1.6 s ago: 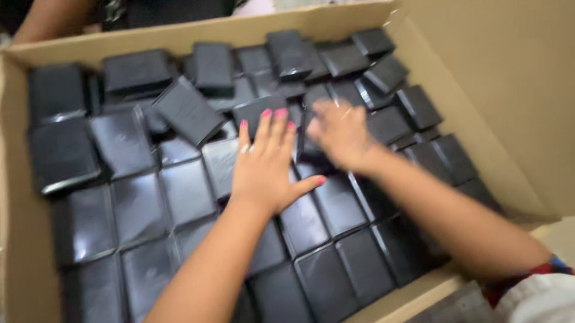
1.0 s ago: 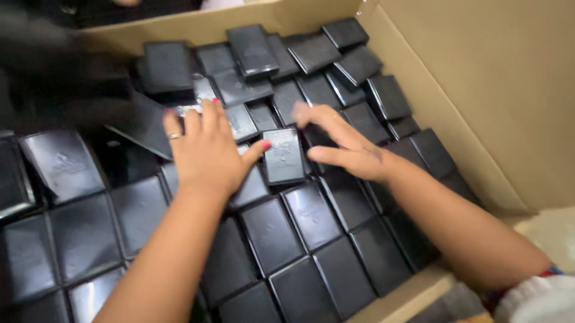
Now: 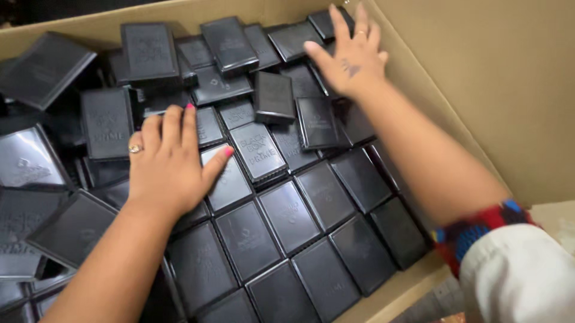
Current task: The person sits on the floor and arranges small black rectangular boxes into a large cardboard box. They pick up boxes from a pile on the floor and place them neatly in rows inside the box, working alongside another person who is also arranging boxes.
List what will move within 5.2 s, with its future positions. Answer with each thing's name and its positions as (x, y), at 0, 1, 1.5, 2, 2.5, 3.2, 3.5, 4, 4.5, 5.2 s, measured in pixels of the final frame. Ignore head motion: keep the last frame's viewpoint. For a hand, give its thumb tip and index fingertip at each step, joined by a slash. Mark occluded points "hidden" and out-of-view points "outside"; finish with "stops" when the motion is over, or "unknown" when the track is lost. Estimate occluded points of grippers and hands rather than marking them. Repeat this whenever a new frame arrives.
black plastic card box: (318, 122) (328, 129) hidden hidden hidden hidden hidden hidden hidden hidden
black plastic card box: (274, 96) (298, 128) (258, 129) (313, 185) hidden hidden hidden hidden hidden hidden
black plastic card box: hidden hidden hidden (177, 158) (163, 167) (178, 173) (181, 173) (211, 140) (211, 170) (213, 174)
black plastic card box: (150, 52) (150, 52) (150, 52) (150, 52) (150, 52) (150, 52) (150, 52) (199, 54) hidden hidden
left hand: (230, 152)/(188, 106) (317, 142)/(291, 92) (281, 156)/(231, 110) (295, 179)/(262, 113) (180, 187)/(120, 148) (190, 193)/(136, 154) (191, 192)/(136, 153) (224, 171)/(202, 107) (238, 187)/(196, 143) (240, 195)/(199, 146)
right hand: (310, 55)/(334, 23) (337, 135)/(317, 87) (281, 146)/(258, 108) (341, 118)/(347, 79) (317, 314)/(261, 268) (377, 105)/(387, 92) (362, 66)/(395, 67) (226, 109)/(188, 41) (337, 73)/(345, 49) (245, 112)/(220, 34)

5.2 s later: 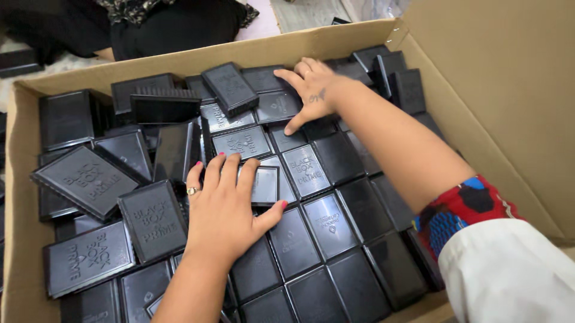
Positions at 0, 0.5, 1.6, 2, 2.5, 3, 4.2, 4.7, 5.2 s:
black plastic card box: hidden hidden (264, 296) outside outside outside hidden hidden hidden
black plastic card box: hidden hidden hidden hidden hidden hidden (341, 293) (343, 233) (365, 276)
black plastic card box: hidden hidden hidden hidden hidden hidden (287, 224) (282, 220) (276, 217)
left hand: (282, 206)/(252, 161) (284, 206)/(251, 168) outside/(184, 283) outside/(149, 316) outside/(207, 292) (146, 278)/(97, 245) (318, 262)/(274, 208) (355, 248)/(304, 198) outside/(337, 305)
right hand: (287, 134)/(273, 66) (290, 121)/(268, 61) (332, 290)/(236, 307) outside outside/(218, 314) outside/(209, 266) (337, 287)/(324, 223) (366, 248)/(359, 162) (383, 272)/(391, 251)

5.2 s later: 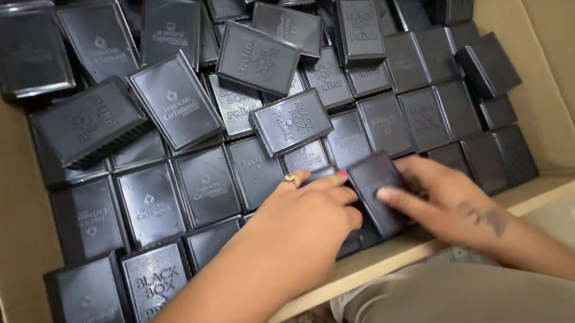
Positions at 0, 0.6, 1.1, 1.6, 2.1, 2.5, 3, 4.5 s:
black plastic card box: (379, 193) (424, 195) (424, 195) (424, 195) (424, 195) hidden hidden hidden
black plastic card box: (292, 121) (295, 101) (297, 77) (297, 77) (427, 67) (402, 124) (436, 100) (465, 80)
left hand: (336, 235)/(353, 215) (365, 256)/(352, 188) (371, 272)/(375, 211) (374, 272)/(376, 211) (373, 272)/(372, 210) (370, 273)/(372, 211) (358, 267)/(363, 209) (361, 270)/(362, 210)
right hand: (395, 191)/(404, 174) (278, 140)/(259, 104) (454, 68)/(477, 23) (420, 104)/(434, 46) (410, 93)/(420, 45) (417, 82)/(448, 14) (427, 107)/(445, 66) (446, 105)/(438, 51)

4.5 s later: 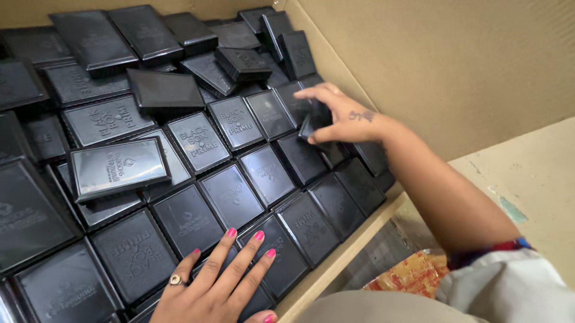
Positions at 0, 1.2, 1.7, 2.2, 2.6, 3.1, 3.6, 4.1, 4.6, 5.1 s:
black plastic card box: hidden (155, 227) (148, 213) (167, 218) (170, 224) (260, 169) (235, 188) (202, 217) hidden hidden
black plastic card box: hidden (263, 181) (263, 181) (263, 181) (306, 158) (304, 147) (304, 147) hidden hidden hidden
black plastic card box: hidden hidden (295, 61) (295, 61) (295, 61) (296, 63) (306, 96) stops
black plastic card box: (119, 168) (119, 168) (119, 168) (119, 168) (119, 168) (119, 168) (167, 149) (73, 184) hidden hidden
black plastic card box: hidden hidden hidden hidden hidden hidden hidden outside outside (83, 271)
black plastic card box: hidden hidden hidden hidden hidden hidden hidden hidden (102, 175) (107, 157)
left hand: (275, 313)/(265, 252) (251, 275)/(263, 244) (189, 242)/(134, 209) (200, 254)/(155, 252) (201, 256)/(160, 265) (280, 205)/(256, 159) (193, 181)/(143, 117) (140, 255)/(16, 201) (154, 246)/(98, 214) outside/(59, 229)
right hand: (315, 140)/(297, 100) (270, 63)/(280, 30) (316, 125)/(305, 83) (274, 177)/(274, 128) (284, 142)/(298, 110) (287, 85)/(291, 51) (256, 221)/(213, 180) (196, 248)/(164, 211) (119, 245)/(57, 168) (200, 251)/(149, 210)

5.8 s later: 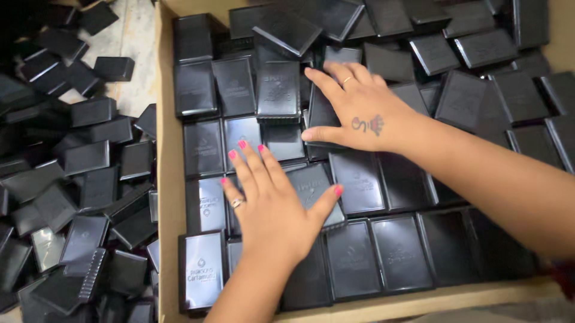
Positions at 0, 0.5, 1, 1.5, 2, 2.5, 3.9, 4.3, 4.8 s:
black plastic card box: (325, 112) (260, 125) (245, 117) (242, 130) (230, 130) hidden hidden hidden hidden
left hand: (333, 188)/(255, 144) (352, 220)/(274, 170) (307, 247)/(235, 195) (275, 168)/(239, 126) (260, 139)/(210, 128) (245, 136)/(196, 112) (269, 128)/(264, 108) (256, 125)/(258, 112) (301, 145)/(268, 123)
right hand: (310, 139)/(313, 74) (258, 102)/(248, 64) (264, 147)/(241, 96) (281, 146)/(255, 121) (277, 127)/(272, 94) (255, 90)/(250, 71) (240, 71)/(256, 45) (242, 69)/(258, 42) (255, 86)/(263, 57)

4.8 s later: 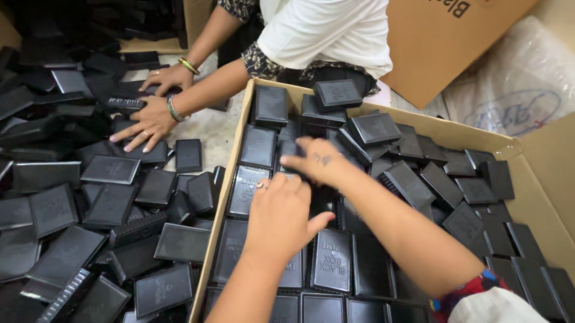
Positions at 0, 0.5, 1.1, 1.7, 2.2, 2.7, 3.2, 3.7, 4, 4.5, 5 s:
black plastic card box: hidden hidden hidden hidden hidden (322, 117) (308, 110) (302, 110) (307, 109) (303, 105) (366, 92)
black plastic card box: hidden hidden hidden hidden hidden (302, 161) (302, 161) (302, 161) (302, 161) (302, 161) (326, 160)
left hand: (326, 222)/(301, 194) (327, 222)/(290, 169) (327, 218)/(286, 163) (321, 211)/(268, 165) (318, 209)/(270, 163) (327, 216)/(272, 163) (324, 204)/(265, 157) (325, 205)/(268, 157) (325, 204)/(269, 158) (314, 161)/(275, 119) (326, 189)/(319, 141)
right hand: (291, 160)/(302, 140) (308, 135)/(309, 96) (306, 138)/(307, 105) (321, 135)/(327, 105) (331, 113)/(351, 111) (308, 124)/(354, 108) (302, 110)/(341, 104) (298, 105)/(333, 95) (303, 119)/(310, 88) (294, 116)/(303, 96) (355, 114)/(365, 92)

